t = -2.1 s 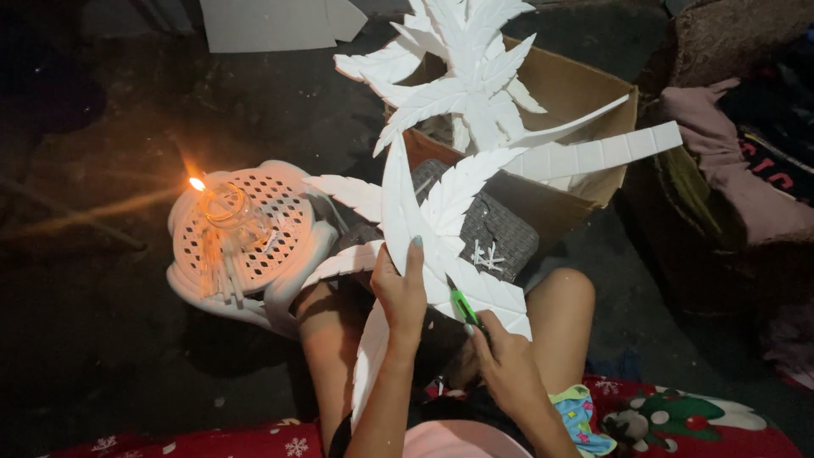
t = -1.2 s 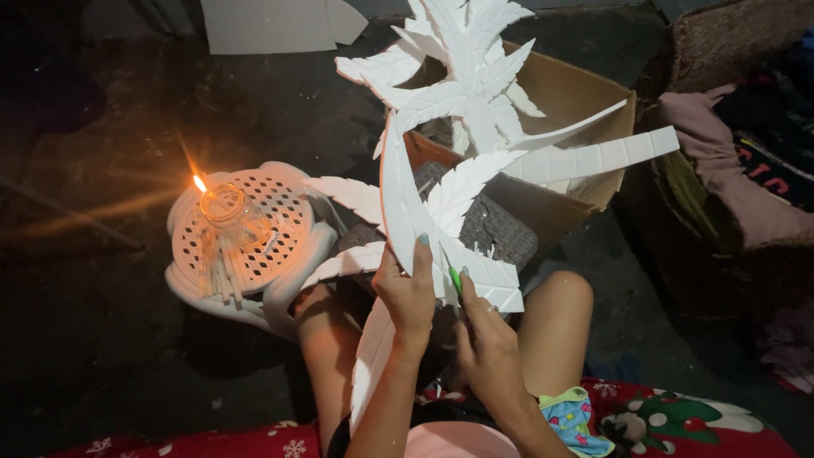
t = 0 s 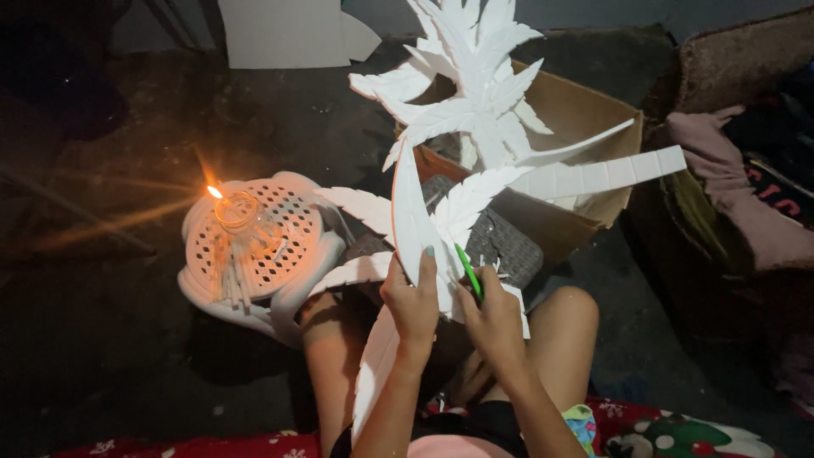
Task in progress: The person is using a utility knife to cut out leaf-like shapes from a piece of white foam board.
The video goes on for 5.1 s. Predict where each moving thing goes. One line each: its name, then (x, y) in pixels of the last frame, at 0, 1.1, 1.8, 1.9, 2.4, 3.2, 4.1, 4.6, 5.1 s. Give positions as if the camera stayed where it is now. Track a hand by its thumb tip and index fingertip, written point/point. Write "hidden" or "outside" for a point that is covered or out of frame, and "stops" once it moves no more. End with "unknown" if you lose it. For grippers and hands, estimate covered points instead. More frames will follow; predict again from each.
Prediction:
long curved white foam leaf: (422, 252) (427, 257) (477, 231) (483, 229) (475, 241) (490, 243) (486, 241) (472, 238) (486, 249)
green utility knife: (472, 276) (498, 273) (517, 258) (522, 258) (524, 258) (489, 247) (482, 264) (485, 281) (498, 247)
left hand: (427, 246)/(422, 260) (419, 232)/(397, 222) (469, 290)/(440, 231) (467, 280)/(447, 244) (460, 246)/(453, 236) (472, 263)/(464, 244) (467, 264)/(467, 246) (455, 253)/(450, 234) (465, 268)/(464, 238)
right hand: (456, 288)/(465, 282) (477, 289)/(483, 289) (497, 274)/(501, 278) (501, 270)/(505, 276) (512, 277)/(516, 258) (487, 291)/(494, 245) (487, 316)/(490, 263) (497, 329)/(493, 276) (508, 285)/(510, 240)

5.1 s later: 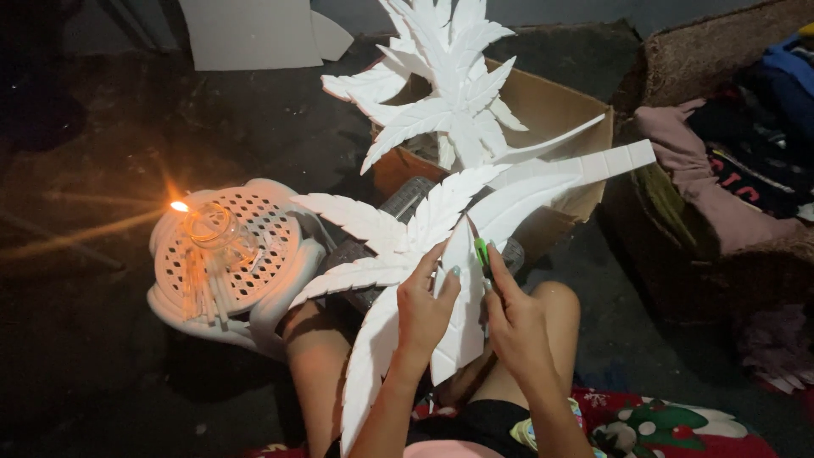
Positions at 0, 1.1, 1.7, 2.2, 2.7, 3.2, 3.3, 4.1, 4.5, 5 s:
green utility knife: (482, 252) (484, 272) (478, 289) (491, 270) (484, 282) (478, 283) (477, 284) (495, 289) (488, 283) (479, 275)
right hand: (494, 290)/(493, 244) (497, 319)/(493, 267) (493, 333)/(485, 284) (501, 301)/(500, 258) (495, 314)/(490, 272) (489, 322)/(485, 273) (489, 312)/(481, 274) (500, 311)/(494, 283) (497, 307)/(492, 277) (484, 302)/(483, 275)

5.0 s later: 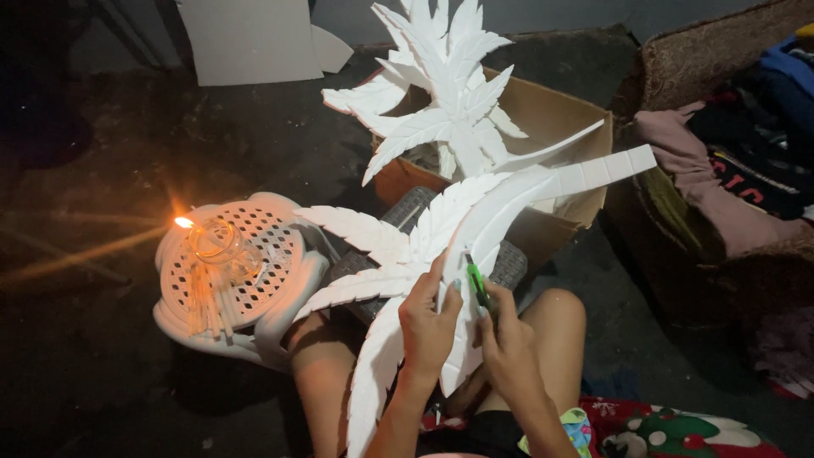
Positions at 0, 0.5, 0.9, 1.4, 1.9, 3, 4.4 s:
long curved white foam leaf: (469, 260) (470, 259) (470, 259) (474, 259) (473, 259) (466, 261) (428, 248)
green utility knife: (478, 285) (479, 301) (489, 300) (490, 287) (482, 276) (505, 294) (495, 268)
left hand: (451, 287)/(446, 252) (446, 287)/(443, 251) (448, 289)/(442, 255) (453, 291)/(445, 257) (454, 288)/(446, 254) (446, 291)/(441, 256) (412, 270)/(400, 248)
right hand: (484, 312)/(482, 285) (488, 312)/(484, 300) (502, 311)/(494, 302) (500, 313)/(499, 291) (490, 305)/(488, 287) (508, 305)/(500, 299) (487, 283)/(493, 272)

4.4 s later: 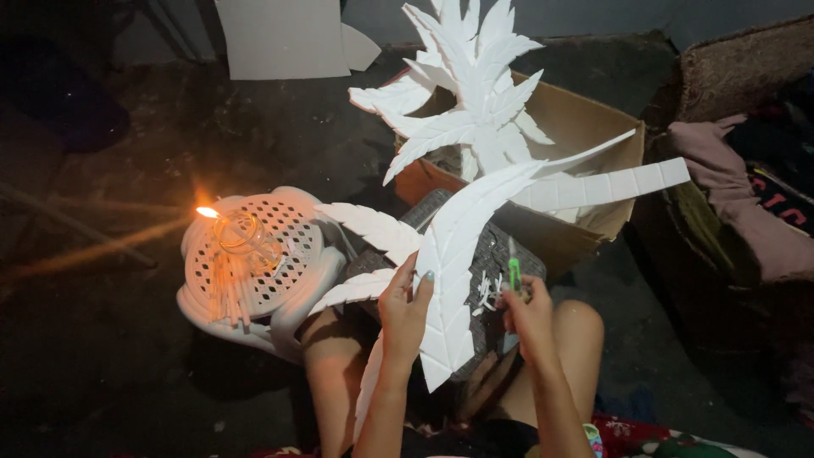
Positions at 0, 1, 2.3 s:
long curved white foam leaf: (448, 252) (471, 255) (474, 256)
green utility knife: (514, 276) (471, 281) (469, 292)
left hand: (431, 273)/(420, 250) (444, 292)/(441, 261) (441, 290)/(441, 263)
right hand: (505, 290)/(511, 279) (487, 330)/(483, 280) (477, 351)/(479, 294)

